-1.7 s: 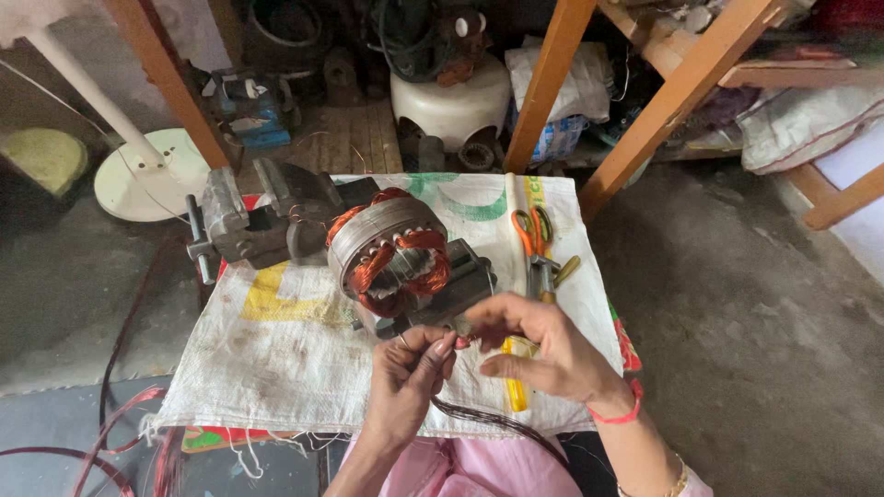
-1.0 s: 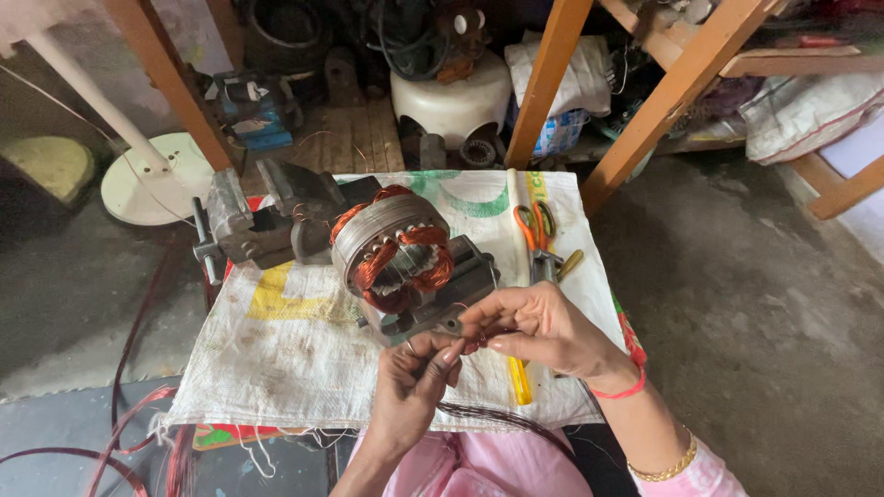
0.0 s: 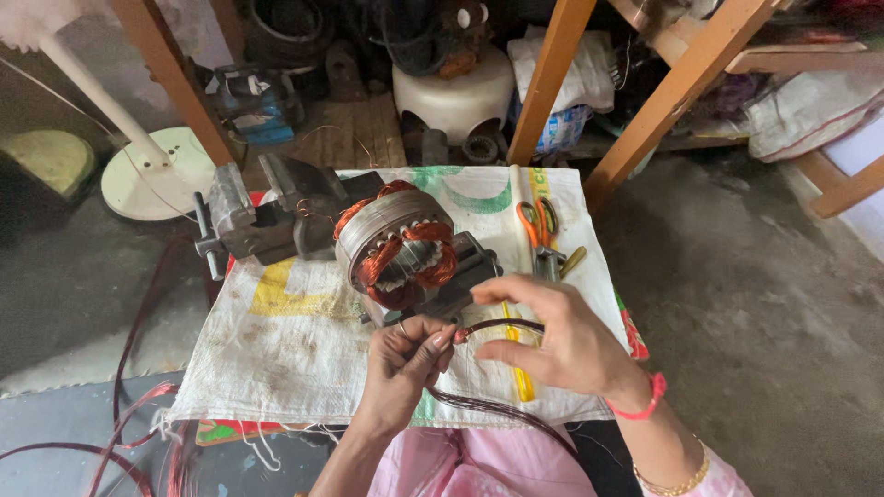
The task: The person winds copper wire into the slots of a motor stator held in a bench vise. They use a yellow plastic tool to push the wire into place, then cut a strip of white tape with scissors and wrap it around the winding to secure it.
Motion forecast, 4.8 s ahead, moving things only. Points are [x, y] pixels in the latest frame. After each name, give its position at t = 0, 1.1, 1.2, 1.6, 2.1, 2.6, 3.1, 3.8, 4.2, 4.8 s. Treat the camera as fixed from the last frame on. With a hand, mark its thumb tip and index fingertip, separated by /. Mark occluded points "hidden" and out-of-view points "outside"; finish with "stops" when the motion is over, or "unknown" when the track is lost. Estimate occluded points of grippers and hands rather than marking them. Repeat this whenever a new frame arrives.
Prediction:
dark red copper wire coil: [497, 409] [554, 376] [506, 435] [508, 435] [505, 424] [504, 425] [532, 345] [504, 424] stops
left hand: [446, 331]/[459, 343] [467, 414]/[468, 419] [468, 415]/[472, 422] [463, 400]/[465, 410] [465, 391]/[465, 401] [464, 379]/[469, 391] [455, 361]/[460, 375] [448, 387]/[454, 397] stops
right hand: [480, 354]/[483, 299] [404, 314]/[389, 270] [444, 278]/[434, 231] [466, 427]/[441, 382] [474, 398]/[473, 383] [479, 358]/[473, 345] [464, 418]/[457, 411] [442, 298]/[431, 282] [433, 309]/[421, 289] [436, 307]/[404, 299]

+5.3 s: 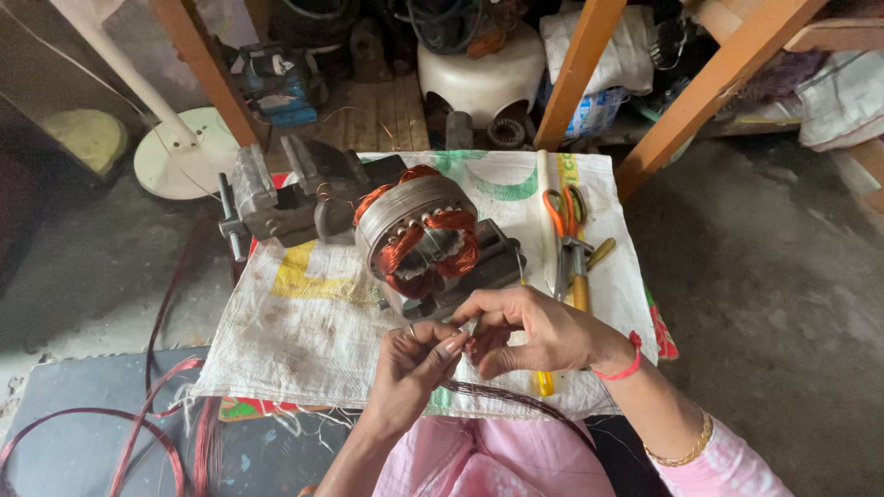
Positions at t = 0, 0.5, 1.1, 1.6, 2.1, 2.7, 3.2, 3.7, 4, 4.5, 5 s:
dark red copper wire coil: [518, 398] [523, 397] [527, 413] [544, 322] [534, 405] [536, 408] [543, 413] [547, 421] [550, 420] stops
left hand: [460, 338]/[467, 350] [466, 341]/[476, 341] [454, 324]/[465, 329] [459, 325]/[465, 333] [479, 340]/[487, 343] [480, 345]/[482, 338] [478, 338]/[493, 323] [504, 355]/[515, 346] [502, 358]/[516, 342] [493, 355]/[492, 333] [481, 348]/[493, 350]
right hand: [475, 367]/[459, 333] [473, 355]/[485, 350] [496, 352]/[478, 339] [562, 468]/[535, 420] [483, 370]/[495, 346] [523, 341]/[475, 299] [498, 318]/[487, 312] [505, 336]/[501, 323] [507, 337]/[504, 314] [464, 358]/[455, 340] [503, 365]/[480, 364]

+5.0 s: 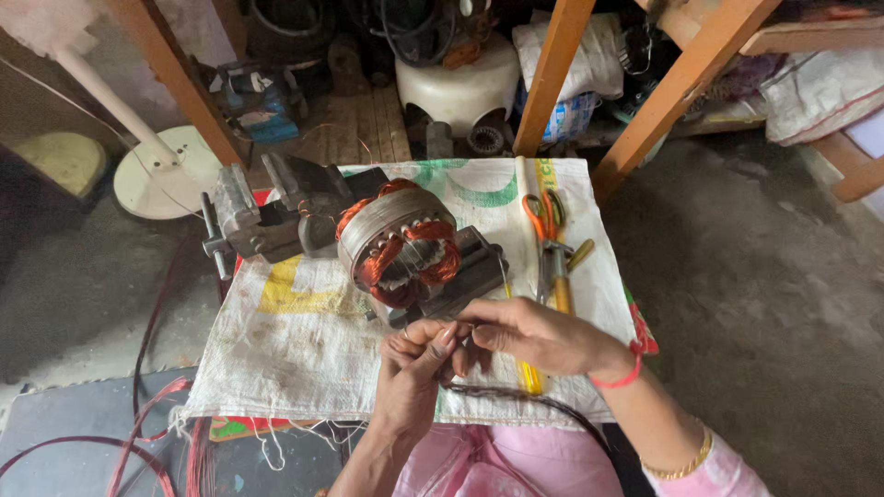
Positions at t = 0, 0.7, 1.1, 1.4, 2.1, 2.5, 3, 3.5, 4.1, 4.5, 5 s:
dark red copper wire coil: [525, 396] [519, 393] [492, 405] [578, 350] [460, 318] [480, 313] [548, 254] [601, 279] [611, 275] [601, 323] [635, 350]
left hand: [452, 334]/[464, 335] [447, 333]/[448, 307] [448, 329]/[453, 306] [442, 325]/[452, 307] [362, 311]/[369, 355] [271, 312]/[273, 354] [345, 278]/[348, 317] [439, 250]/[451, 292] [419, 236]/[431, 282] [474, 262]/[489, 307] [496, 325]/[525, 299]
right hand: [470, 344]/[448, 347] [455, 326]/[456, 328] [458, 329]/[452, 324] [466, 335]/[454, 327] [533, 326]/[513, 309] [663, 310]/[652, 304] [763, 318]/[750, 296] [455, 368]/[486, 320] [525, 348]/[538, 364] [501, 392]/[496, 380] [509, 373]/[506, 358]

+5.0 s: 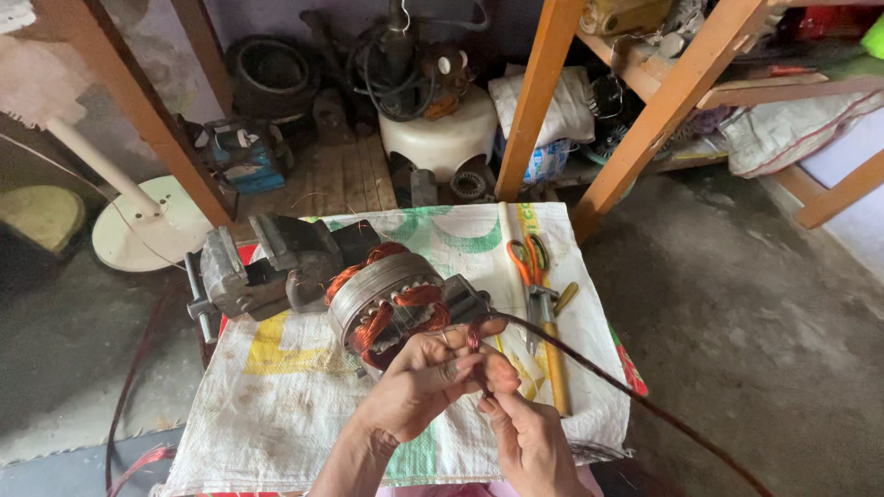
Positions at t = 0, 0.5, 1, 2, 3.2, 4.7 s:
dark red copper wire coil: [601, 373] [598, 381] [539, 357] [446, 354] [439, 388] [471, 379]
left hand: [472, 356]/[498, 331] [475, 338]/[488, 348] [367, 272]/[379, 323] [182, 285]/[189, 300] [324, 349]/[323, 390] [363, 335]/[367, 371]
right hand: [490, 403]/[487, 389] [480, 410]/[479, 407] [452, 427]/[474, 433] [670, 457]/[660, 443] [518, 402]/[507, 405] [443, 465]/[435, 449]

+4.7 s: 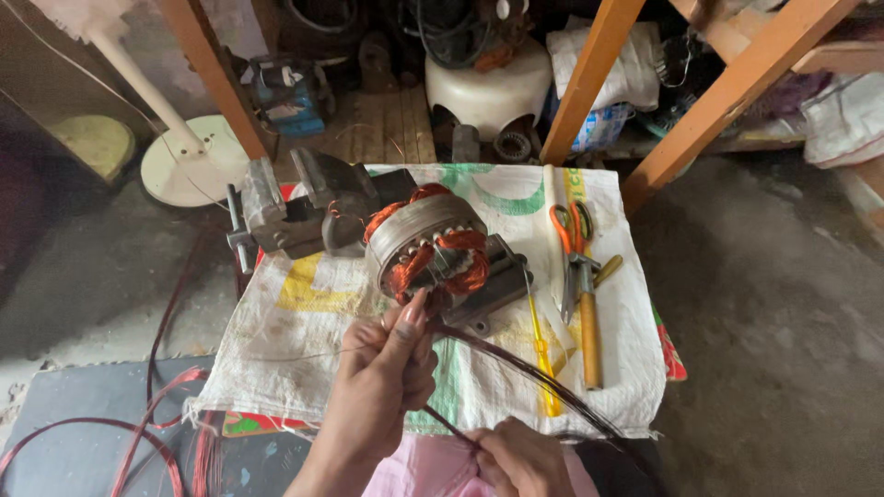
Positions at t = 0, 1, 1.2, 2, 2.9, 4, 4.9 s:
dark red copper wire coil: [518, 364] [491, 375] [486, 371] [514, 372] [500, 401] [493, 409] [492, 371]
motor stator with copper windings: [428, 247] [428, 247] [428, 247] [428, 247] [428, 247] [428, 247] [443, 267]
left hand: [414, 308]/[416, 346] [352, 342]/[359, 385] [354, 331]/[370, 364] [513, 348]/[487, 379] [492, 285]/[482, 311] [447, 327]/[468, 339] [385, 263]/[398, 255]
right hand: [477, 444]/[470, 427] [560, 464]/[558, 469] [551, 472]/[549, 464] [524, 389]/[519, 369] [524, 334]/[524, 333] [497, 301]/[502, 299] [506, 289]/[508, 288]

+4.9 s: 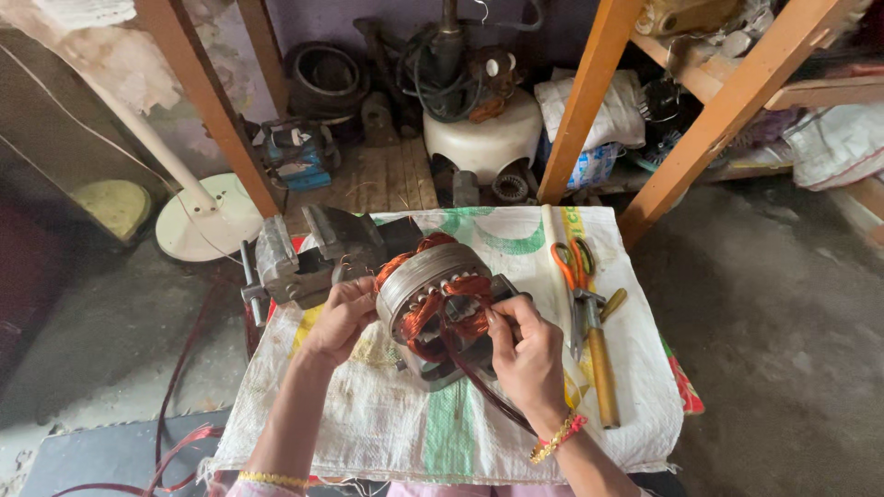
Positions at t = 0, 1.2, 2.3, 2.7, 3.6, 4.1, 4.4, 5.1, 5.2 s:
dark red copper wire coil: [483, 389] [487, 381] [479, 375] [478, 380] [468, 382] [477, 388] [466, 379] [481, 377] [481, 386]
left hand: [383, 295]/[395, 287] [397, 281]/[415, 270] [417, 277]/[433, 264] [429, 279]/[439, 278] [438, 272]/[445, 262] [416, 274]/[417, 260] [412, 277]/[411, 260] [410, 289]/[407, 262] [409, 289]/[408, 260]
right hand: [493, 313]/[494, 312] [500, 313]/[504, 316] [494, 313]/[498, 313] [490, 313]/[494, 312] [480, 335]/[478, 321] [478, 326]/[476, 317] [471, 334]/[466, 318] [471, 318]/[459, 306] [469, 321]/[457, 307]

